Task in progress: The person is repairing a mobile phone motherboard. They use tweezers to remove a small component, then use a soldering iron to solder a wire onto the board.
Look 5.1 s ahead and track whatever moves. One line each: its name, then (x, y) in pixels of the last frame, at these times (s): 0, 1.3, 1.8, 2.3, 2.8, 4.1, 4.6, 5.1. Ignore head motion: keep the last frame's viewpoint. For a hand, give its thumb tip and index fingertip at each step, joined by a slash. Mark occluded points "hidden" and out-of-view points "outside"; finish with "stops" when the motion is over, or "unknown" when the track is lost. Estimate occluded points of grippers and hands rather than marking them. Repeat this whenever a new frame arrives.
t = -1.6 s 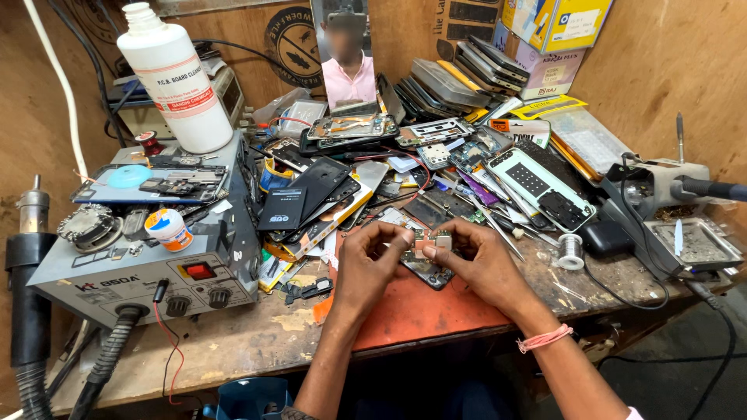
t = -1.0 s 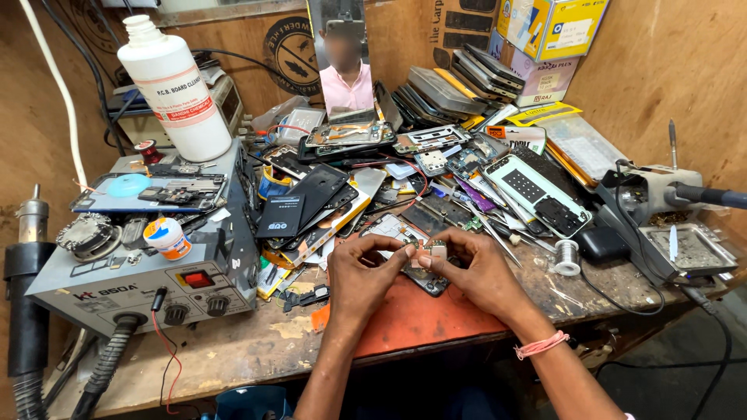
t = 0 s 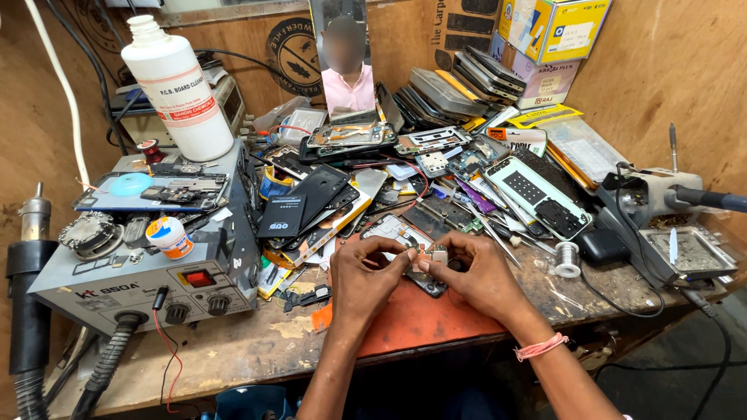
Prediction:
small phone motherboard: (428, 257) (439, 244) (435, 247) (430, 254) (429, 255) (442, 245) (435, 247) (431, 253)
left hand: (410, 251)/(405, 250) (397, 255)/(390, 240) (410, 248)/(403, 232) (413, 255)/(403, 251) (418, 255)/(405, 255) (384, 238)/(385, 231) (414, 254)/(409, 240) (413, 259)/(403, 255)
right hand: (423, 266)/(426, 257) (435, 248)/(436, 240) (433, 251)/(435, 243) (427, 261)/(424, 248) (427, 261)/(424, 253) (437, 247)/(437, 238) (436, 253)/(434, 239) (429, 260)/(428, 247)

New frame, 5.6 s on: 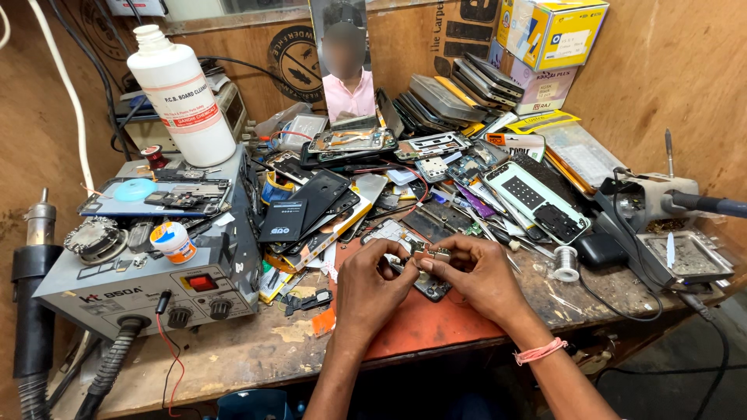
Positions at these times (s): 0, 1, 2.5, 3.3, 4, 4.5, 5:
small phone motherboard: (430, 257) (432, 251) (433, 258) (443, 241) (437, 250) (426, 243) (429, 249)
left hand: (416, 264)/(405, 263) (412, 259)/(404, 248) (417, 263)/(406, 260) (388, 256)/(383, 249) (413, 263)/(410, 244) (418, 259)/(416, 255) (418, 254)/(409, 232)
right hand: (426, 266)/(425, 252) (432, 257)/(433, 245) (427, 264)/(430, 252) (441, 246)/(441, 235) (439, 258)/(435, 242) (441, 250)/(438, 244) (435, 253)/(439, 257)

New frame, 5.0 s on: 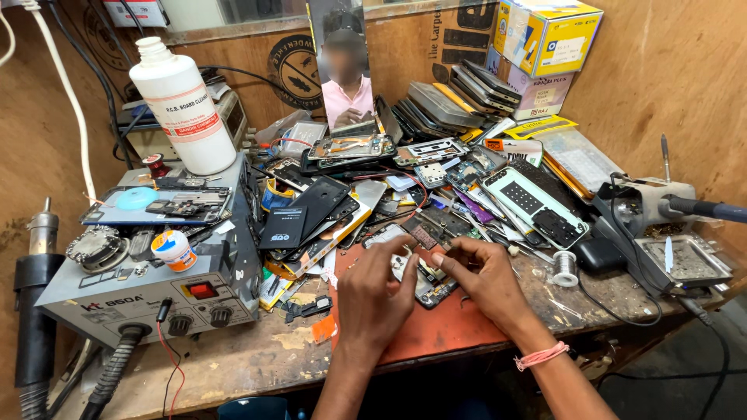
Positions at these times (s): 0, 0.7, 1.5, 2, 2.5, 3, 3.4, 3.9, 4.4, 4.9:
small phone motherboard: (430, 255) (415, 250) (403, 244) (404, 244) (405, 245) (408, 244) (420, 245) (426, 245) (433, 239) (420, 252)
pale green phone housing with stacked black parts: (535, 208) (535, 208) (515, 193) (493, 177) (495, 185) (523, 198) stops
left hand: (418, 260)/(409, 238) (407, 261)/(396, 253) (401, 255)/(389, 247) (400, 254)/(389, 245) (401, 255)/(392, 247) (395, 248)/(396, 246) (369, 248)/(367, 240) (372, 249)/(347, 228) (353, 254)/(336, 224) (357, 260)/(333, 224)
right hand: (435, 259)/(439, 263) (431, 268)/(435, 240) (498, 225)/(511, 196) (504, 203)/(504, 181) (501, 212)/(505, 187) (439, 239)/(438, 229) (436, 250)/(438, 244) (439, 250)/(440, 244) (446, 245)/(448, 239) (435, 256)/(435, 248)

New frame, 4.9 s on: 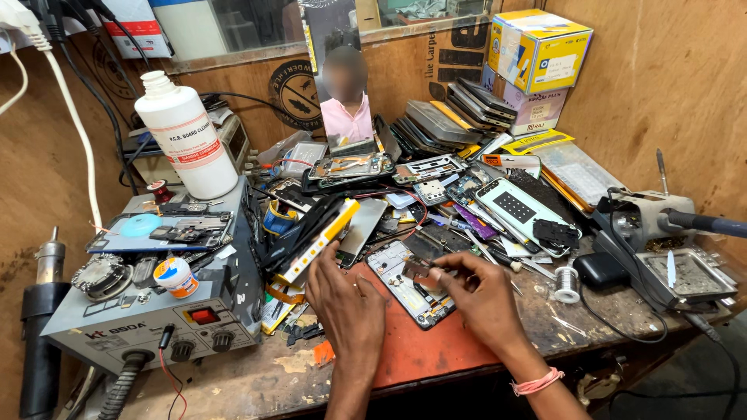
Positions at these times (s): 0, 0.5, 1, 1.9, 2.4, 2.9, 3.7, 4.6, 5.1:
small phone motherboard: (420, 272) (415, 277) (405, 274) (404, 276) (397, 268) (396, 267) (404, 273) stops
metal tweezers: (482, 275) (482, 275) (482, 275) (482, 275) (482, 275) (457, 260) (429, 278) (425, 288) (428, 289)
left hand: (358, 281)/(333, 246) (415, 287)/(411, 270) (398, 280)/(397, 264) (398, 280)/(396, 265) (396, 275)/(390, 263) (393, 273)/(384, 253) (409, 279)/(401, 263) (410, 281)/(404, 269) (410, 279)/(405, 269)
right hand: (436, 275)/(435, 267) (430, 276)/(423, 263) (532, 260)/(531, 257) (516, 267)/(512, 260) (517, 274)/(533, 264) (464, 262)/(473, 273) (436, 284)/(437, 269) (431, 294)/(427, 270) (432, 294)/(426, 270)

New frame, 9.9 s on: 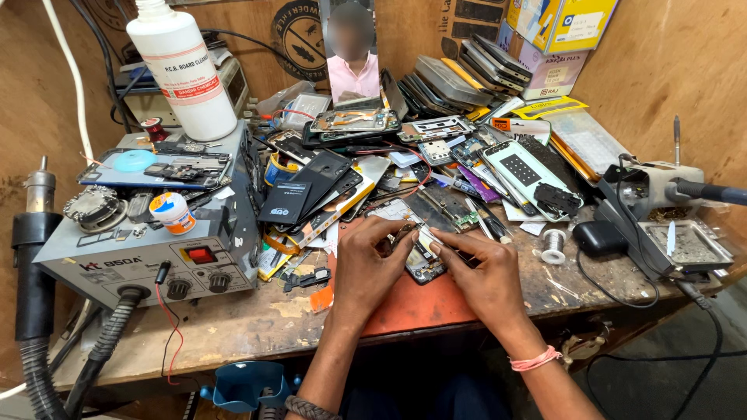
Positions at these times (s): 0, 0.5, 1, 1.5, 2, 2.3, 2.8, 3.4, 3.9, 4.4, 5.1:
small phone motherboard: (404, 232) (405, 233) (411, 240) (429, 243) (425, 242) (428, 237) (428, 237) (429, 243) (416, 228) (417, 232) (417, 234)
metal tweezers: (441, 243) (443, 243) (464, 234) (462, 233) (462, 235) (466, 231) (464, 234) (463, 238) (459, 219) (438, 242) (439, 242)
left hand: (416, 234)/(410, 224) (416, 235)/(410, 224) (403, 245)/(409, 231) (439, 265)/(429, 231) (419, 239)/(416, 200) (419, 241)/(422, 216) (422, 243)/(422, 230) (422, 243)/(421, 232) (412, 231)/(404, 212) (414, 237)/(406, 219) (417, 238)/(408, 222)
right hand: (436, 249)/(435, 227) (438, 246)/(438, 226) (445, 233)/(447, 238) (443, 245)/(440, 241) (439, 244)/(440, 241) (439, 245)/(443, 239) (439, 246)/(440, 241) (439, 245)/(438, 240) (455, 227)/(449, 224) (432, 251)/(434, 236) (434, 247)/(433, 238)

